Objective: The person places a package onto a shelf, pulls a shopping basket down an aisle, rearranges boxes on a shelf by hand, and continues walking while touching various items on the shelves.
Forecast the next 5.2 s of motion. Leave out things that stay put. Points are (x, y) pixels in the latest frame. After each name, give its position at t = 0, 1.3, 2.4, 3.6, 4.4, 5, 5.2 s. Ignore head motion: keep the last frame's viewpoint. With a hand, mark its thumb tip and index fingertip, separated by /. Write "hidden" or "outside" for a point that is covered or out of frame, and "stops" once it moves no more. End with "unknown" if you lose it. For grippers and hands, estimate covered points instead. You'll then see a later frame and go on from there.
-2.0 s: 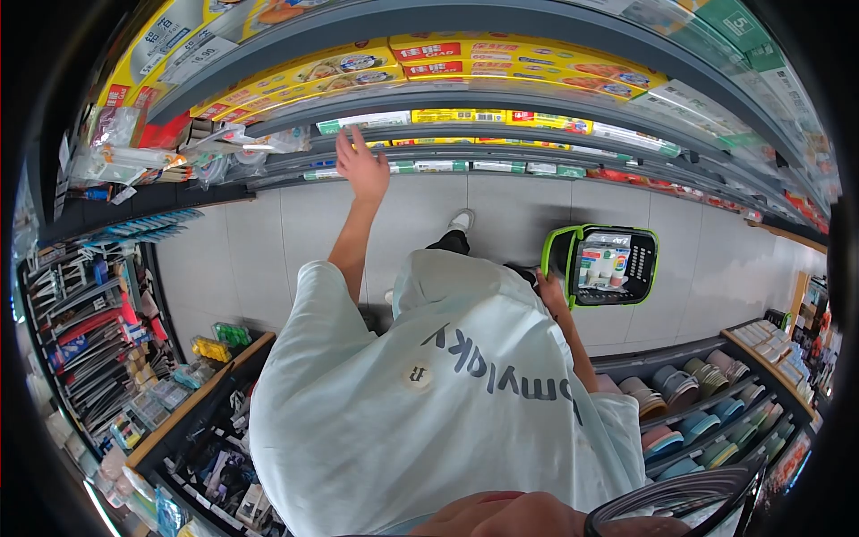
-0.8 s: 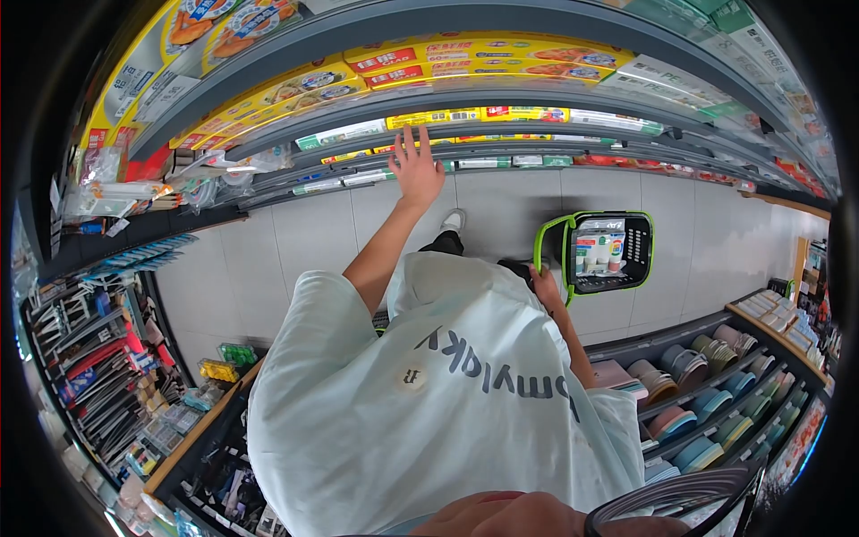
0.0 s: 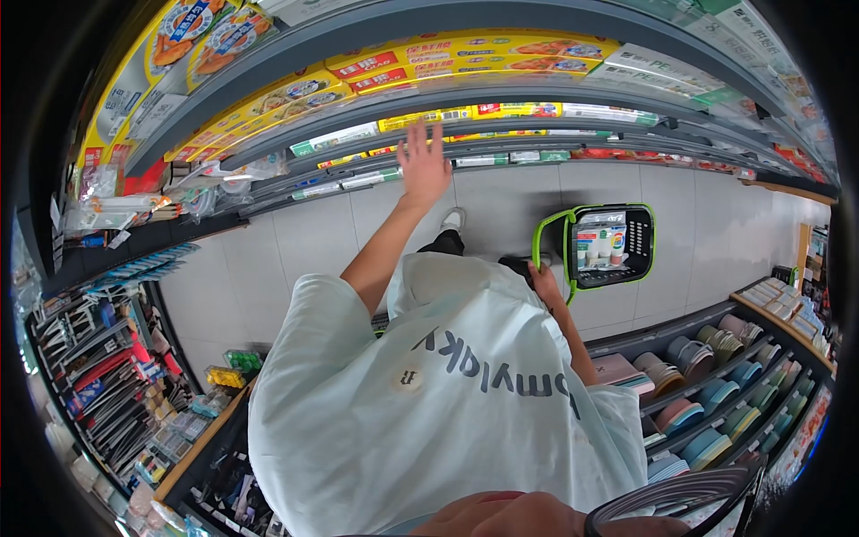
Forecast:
black and green shopping basket: (608, 246) (631, 249) (685, 267) (697, 261) (701, 244) (713, 235) (717, 231)
left hand: (444, 162)/(433, 125) (515, 162)/(526, 127) (618, 159)/(637, 131) (704, 179)/(720, 159) (719, 166)/(726, 148) (728, 166)/(735, 152) (728, 165)/(734, 151)
right hand: (530, 261)/(531, 269) (551, 279)/(553, 284) (613, 322)/(612, 320) (632, 328)/(628, 324) (634, 309)/(630, 305) (659, 289)/(656, 288) (667, 279)/(663, 277)

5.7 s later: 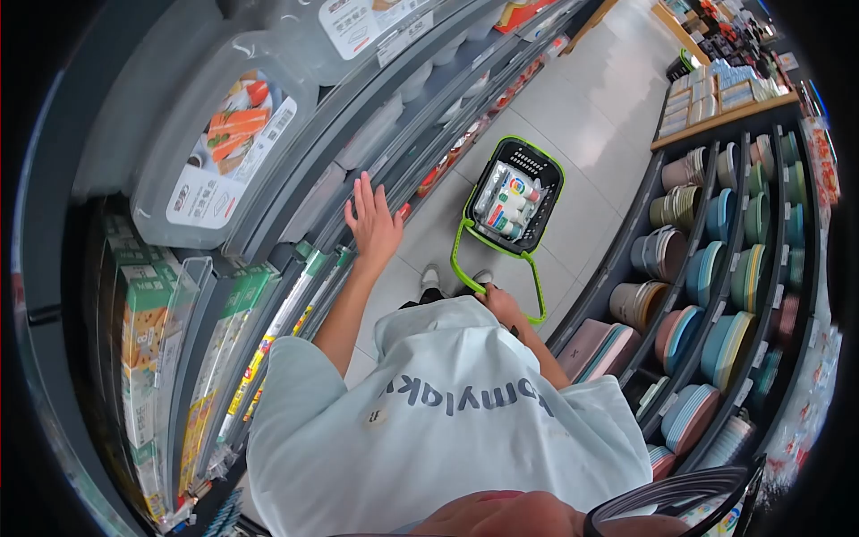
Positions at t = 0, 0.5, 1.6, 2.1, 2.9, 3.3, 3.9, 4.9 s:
black and green shopping basket: (514, 197) (527, 182) (564, 146) (566, 142) (574, 131) (574, 124) (573, 86) (574, 56)
left hand: (398, 215)/(380, 188) (409, 209)/(389, 180) (485, 89)/(485, 57) unknown
right hand: (477, 295)/(489, 294) (487, 278)/(496, 276) (549, 240)/(544, 242) (549, 236)/(546, 236) (546, 208)/(552, 211) (544, 198)/(550, 201) (553, 136)/(559, 145) (566, 103)/(566, 105)

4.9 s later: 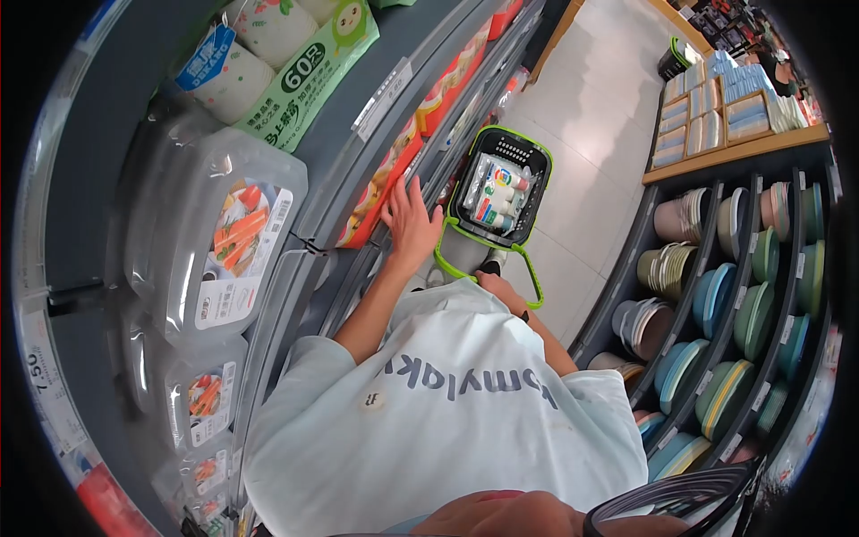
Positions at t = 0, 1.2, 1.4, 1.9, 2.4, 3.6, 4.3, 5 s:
black and green shopping basket: (499, 188) (521, 169) (521, 169) (523, 169) (523, 169) (520, 175) stops
left hand: (437, 210)/(413, 178) (460, 169)/(442, 143) (462, 168)/(445, 141) (462, 164)/(444, 135) (464, 160)/(446, 133) (454, 524)/(445, 525) outside outside/(432, 536)
right hand: (474, 289)/(480, 283) (507, 279)/(511, 272) (508, 278)/(510, 271) (509, 280)/(510, 274) (509, 281)/(511, 274) (492, 284)/(494, 280) (491, 284)/(494, 281) (467, 272)/(482, 269)

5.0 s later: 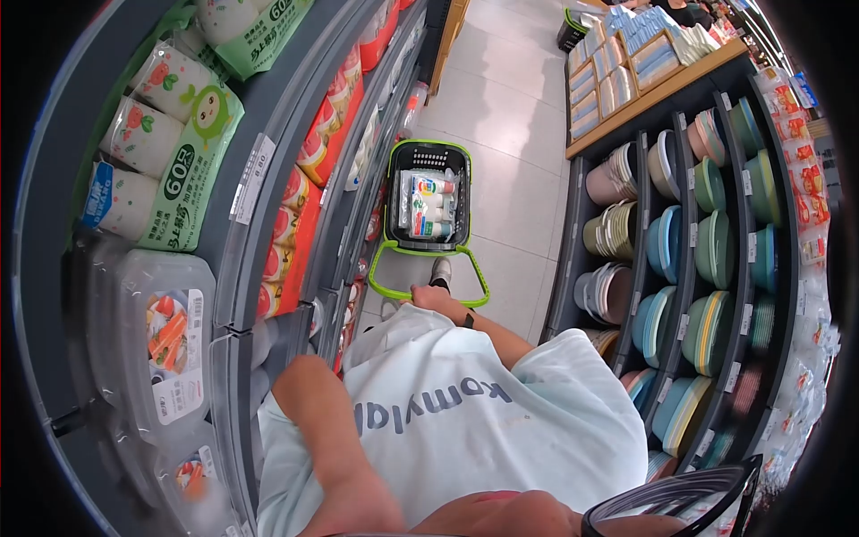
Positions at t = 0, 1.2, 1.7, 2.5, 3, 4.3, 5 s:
black and green shopping basket: (428, 197) (464, 170) (476, 171) (480, 144) (463, 119) (465, 67) hidden
left hand: outside (446, 279)/(446, 261) (489, 270)/(485, 269) (466, 203)/(468, 205) (447, 162)/(450, 164) (433, 39)/(417, 22) (428, 42)/(413, 27)
right hand: (403, 303)/(418, 296) (468, 276)/(468, 270) (525, 260)/(533, 257) (511, 206)/(518, 209) (482, 160)/(496, 168) (498, 143)/(497, 147) unknown

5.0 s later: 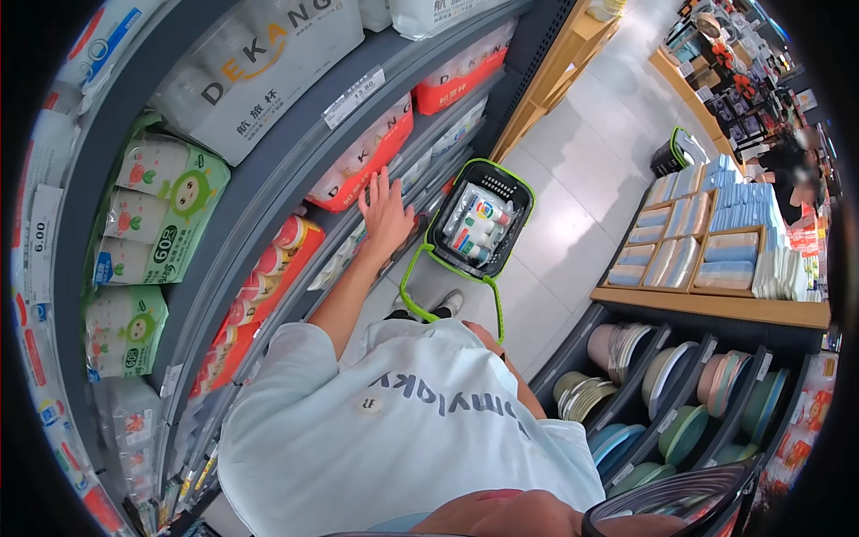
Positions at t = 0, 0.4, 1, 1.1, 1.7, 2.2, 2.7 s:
black and green shopping basket: hidden hidden (487, 224) (486, 223) (481, 223) (472, 222) (457, 254)
left hand: (409, 208)/(397, 181) (411, 209)/(399, 180) (425, 218)/(419, 190) (442, 255)/(444, 232) (422, 319)/(415, 314) (399, 324)/(395, 320) (387, 333)/(382, 328)

